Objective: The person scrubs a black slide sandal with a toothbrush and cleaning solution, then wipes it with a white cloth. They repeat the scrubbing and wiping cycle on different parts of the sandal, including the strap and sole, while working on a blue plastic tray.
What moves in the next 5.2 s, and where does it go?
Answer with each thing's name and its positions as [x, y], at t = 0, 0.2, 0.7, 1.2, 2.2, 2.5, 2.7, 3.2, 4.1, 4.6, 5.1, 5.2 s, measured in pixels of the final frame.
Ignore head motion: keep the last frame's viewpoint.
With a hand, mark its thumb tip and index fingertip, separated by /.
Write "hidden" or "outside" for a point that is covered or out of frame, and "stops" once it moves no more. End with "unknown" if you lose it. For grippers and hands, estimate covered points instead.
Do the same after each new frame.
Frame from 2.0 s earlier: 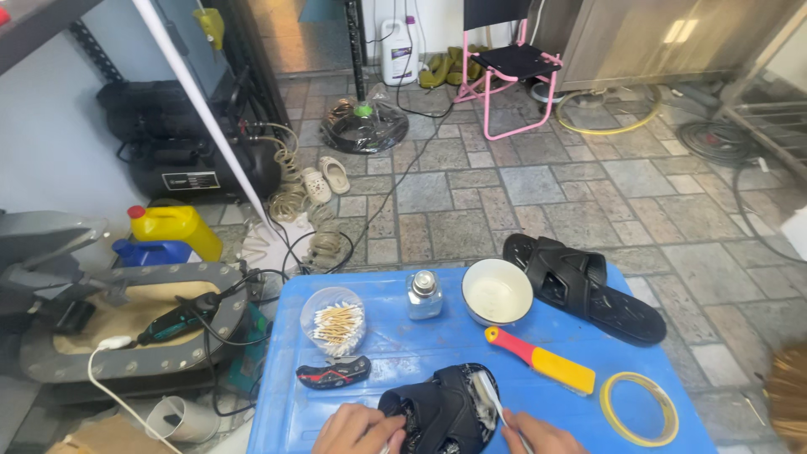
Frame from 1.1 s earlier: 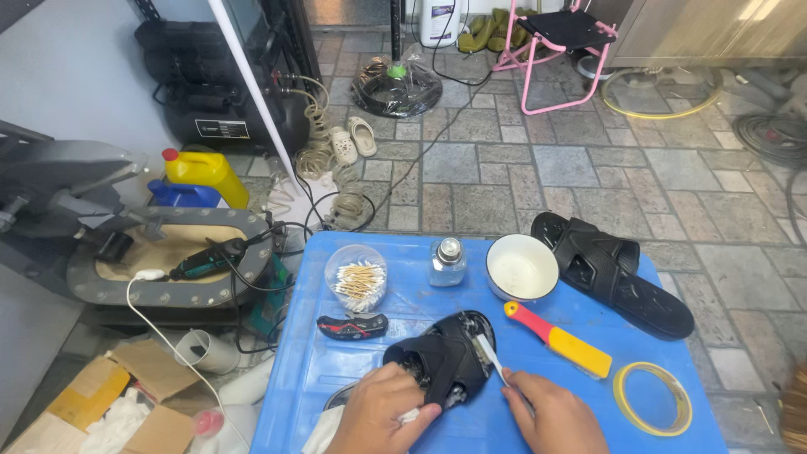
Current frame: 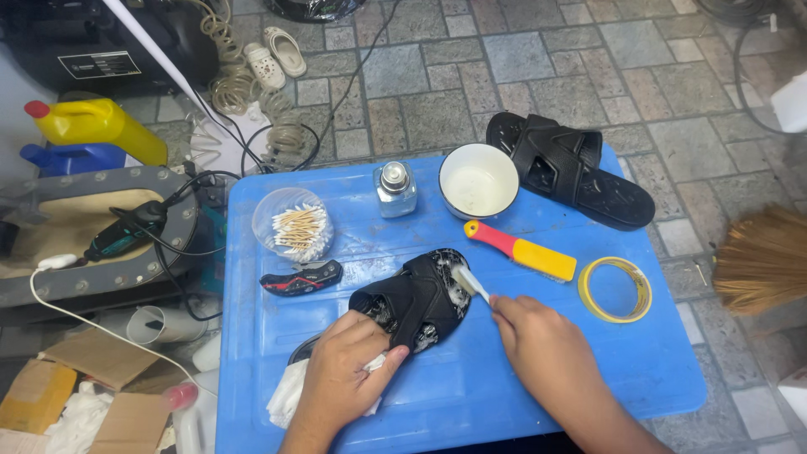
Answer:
black slide sandal: [393, 311] [394, 314] [393, 313] [392, 313] [387, 320] [378, 328] [378, 330] [396, 339] [457, 336] [450, 344] stops
white toothbrush: [485, 296] [478, 293] [485, 294] [470, 312] [495, 311] [517, 314] [488, 347] [529, 351] [519, 310] [532, 343] [478, 318] [490, 337]
white cloth: [293, 391] [293, 392] [295, 392] [290, 397] [283, 400] [306, 382] [306, 377] [363, 434] [371, 363] [332, 378] [350, 359] [349, 358]
left hand: [406, 355]/[387, 355] [408, 359]/[390, 357] [404, 351]/[390, 334] [406, 353]/[387, 345] [400, 360]/[385, 352] [338, 355]/[334, 344] [345, 391]/[313, 324] [392, 439]/[342, 371] [399, 345]/[402, 278] [366, 377]/[363, 325] [372, 407]/[372, 304] [375, 404]/[372, 302]
right hand: [496, 323]/[492, 307] [487, 315]/[485, 300] [491, 317]/[491, 302] [479, 333]/[476, 315] [505, 335]/[506, 322] [529, 336]/[526, 310] [510, 371]/[498, 338] [539, 371]/[536, 344] [505, 331]/[515, 317] [547, 363]/[548, 347] [511, 347]/[487, 323] [506, 359]/[479, 332]

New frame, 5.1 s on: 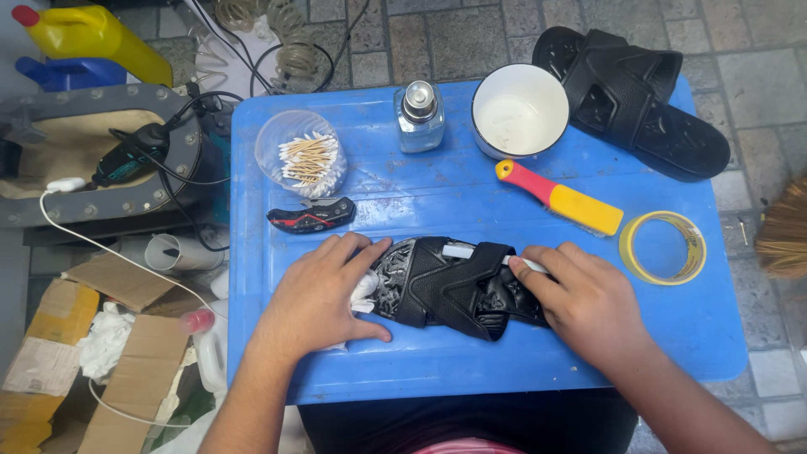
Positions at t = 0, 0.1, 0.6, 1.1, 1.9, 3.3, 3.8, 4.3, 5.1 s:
black slide sandal: [467, 288] [467, 286] [471, 289] [470, 288] [475, 292] [484, 286] [476, 287] [470, 292] [413, 293]
white toothbrush: [504, 260] [517, 281] [493, 296] [504, 282] [508, 284] [584, 264] stops
white cloth: [362, 296] [360, 296] [385, 294] [388, 294] [389, 299] [380, 286] [389, 283] [368, 327] [332, 333]
left hand: [384, 345]/[385, 240] [388, 342]/[385, 237] [401, 349]/[424, 239] [405, 339]/[425, 242] [409, 340]/[426, 246] [388, 263]/[379, 244] [403, 274]/[404, 247] [380, 304]/[389, 279] [319, 313]/[315, 299]
right hand: [538, 291]/[513, 265] [532, 304]/[503, 274] [508, 319]/[488, 298] [529, 305]/[509, 284] [530, 306]/[515, 288] [572, 309]/[586, 274] [515, 329]/[545, 258] [513, 330]/[555, 250] [470, 254]/[419, 213]

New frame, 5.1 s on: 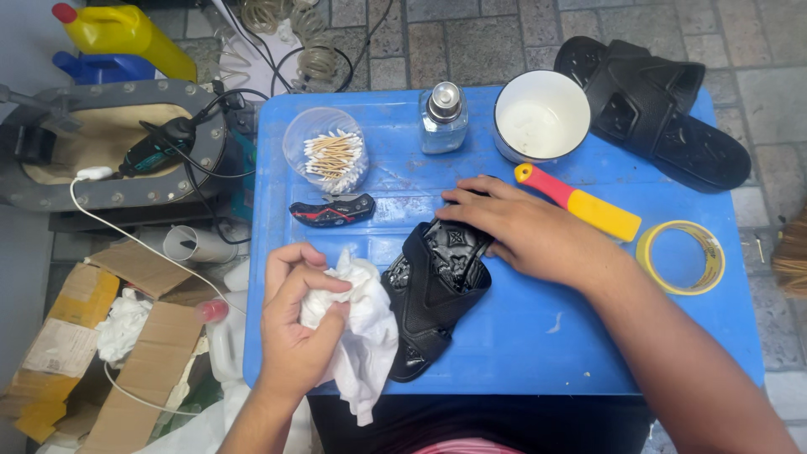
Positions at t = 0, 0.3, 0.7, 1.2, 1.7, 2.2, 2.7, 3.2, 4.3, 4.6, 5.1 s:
black slide sandal: [435, 290] [453, 225] [434, 268] [447, 283] [453, 287] [456, 291] [458, 294] [456, 289] [463, 297] [461, 289] [459, 276]
white cloth: [356, 325] [441, 319] [597, 228] [499, 283] [460, 277] [442, 334] [483, 340] [447, 255] [458, 348] [564, 297] [516, 319]
left hand: [344, 305]/[341, 291] [444, 309]/[423, 277] [447, 350]/[364, 266] [406, 350]/[396, 237] [403, 348]/[421, 238] [401, 346]/[417, 231] [407, 348]/[417, 228] [405, 350]/[417, 231] [411, 351]/[417, 229] [406, 352]/[401, 234] [459, 357]/[451, 289]
right hand: [491, 255]/[443, 213] [450, 326]/[458, 265] [607, 232]/[654, 227] [520, 349]/[500, 287] [465, 356]/[454, 307] [460, 354]/[446, 330] [502, 402]/[483, 341] [454, 357]/[457, 303] [505, 349]/[501, 340] [598, 302]/[584, 296] [510, 346]/[524, 323]

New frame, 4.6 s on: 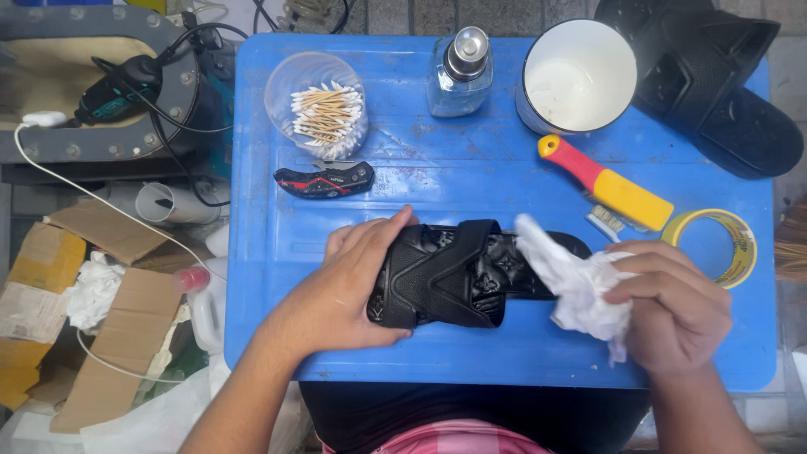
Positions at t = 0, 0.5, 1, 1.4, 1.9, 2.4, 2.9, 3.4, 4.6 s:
black slide sandal: [469, 272] [469, 259] [469, 252] [473, 247] [471, 246] [474, 248] [440, 289] [441, 248] [457, 255]
white cloth: [585, 288] [525, 304] [508, 305] [462, 308] [485, 287] [559, 317] [584, 307] [612, 305] [563, 229]
left hand: [403, 337]/[403, 206] [463, 349]/[460, 275] [444, 242]/[416, 242] [451, 247]/[429, 250] [450, 247]/[429, 248] [466, 312]/[454, 269] [501, 372]/[459, 345] [469, 279]/[448, 222] [447, 321]/[443, 256]
right hand: [623, 295]/[609, 289] [516, 332]/[534, 310] [507, 311]/[509, 288] [464, 334]/[455, 306] [489, 294]/[491, 274] [568, 302]/[566, 292] [571, 297]/[596, 287] [616, 284]/[635, 273] [553, 207]/[567, 191]

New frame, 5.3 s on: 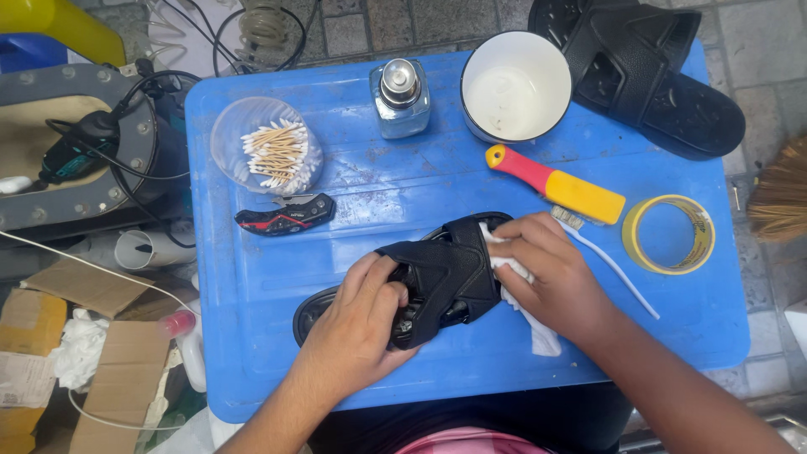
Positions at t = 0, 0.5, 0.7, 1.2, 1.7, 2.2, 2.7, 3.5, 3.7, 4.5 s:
black slide sandal: [419, 284] [416, 284] [419, 286] [421, 286] [423, 282] [420, 284] [417, 283] [396, 291] [396, 292] [405, 291]
white cloth: [514, 275] [527, 270] [508, 254] [530, 265] [495, 217] [529, 260] [522, 307] [457, 335] [493, 360] [459, 392]
left hand: [417, 344]/[401, 299] [419, 337]/[398, 301] [419, 339]/[399, 310] [421, 336]/[398, 309] [415, 337]/[405, 309] [415, 338]/[410, 308] [421, 345]/[398, 324] [355, 363]/[316, 324] [355, 357]/[317, 317] [467, 405]/[466, 359]
right hand: [497, 271]/[492, 252] [517, 264]/[523, 243] [505, 270]/[500, 248] [519, 258]/[525, 242] [491, 242]/[487, 221] [513, 272]/[521, 248] [515, 326]/[516, 305] [452, 360]/[432, 342] [496, 367]/[483, 352] outside/[477, 359]

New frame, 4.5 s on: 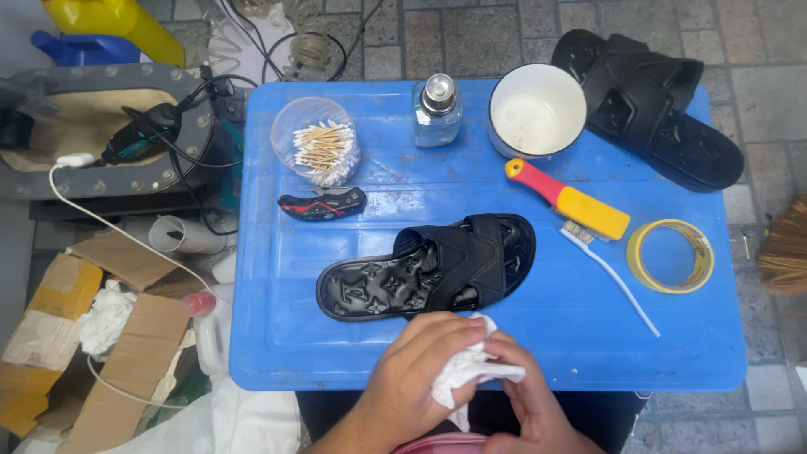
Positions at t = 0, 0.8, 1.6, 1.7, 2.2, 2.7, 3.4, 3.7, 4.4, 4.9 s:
black slide sandal: [426, 270] [435, 271] [447, 256] [443, 258] [439, 261] [439, 265] [428, 268] stops
white toothbrush: [613, 274] [589, 273] [594, 219] [598, 213] [575, 121] [545, 125] [496, 266] [499, 263] [462, 284] [488, 266]
white cloth: [469, 371] [347, 315] [390, 333] [395, 337] [411, 323] [397, 284] [389, 291] [389, 290] [380, 290] [378, 290]
red and yellow brush: [567, 199] [567, 199] [574, 191] [585, 195] [581, 207] stops
left hand: [477, 380]/[479, 331] [374, 283]/[345, 289] [447, 305]/[436, 299] [449, 303]/[432, 297] [447, 295]/[425, 287] [419, 248]/[417, 209] [399, 242]/[414, 211] [397, 241]/[412, 214] [393, 247]/[410, 219] [398, 243]/[410, 222]
right hand: [489, 440]/[487, 347] [598, 284]/[606, 266] [594, 220]/[590, 183] [602, 218]/[602, 182] [585, 128]/[591, 114] [557, 125]/[557, 118] [497, 280]/[496, 267] [499, 290]/[499, 279] [473, 295]/[471, 278] [481, 291]/[482, 282]

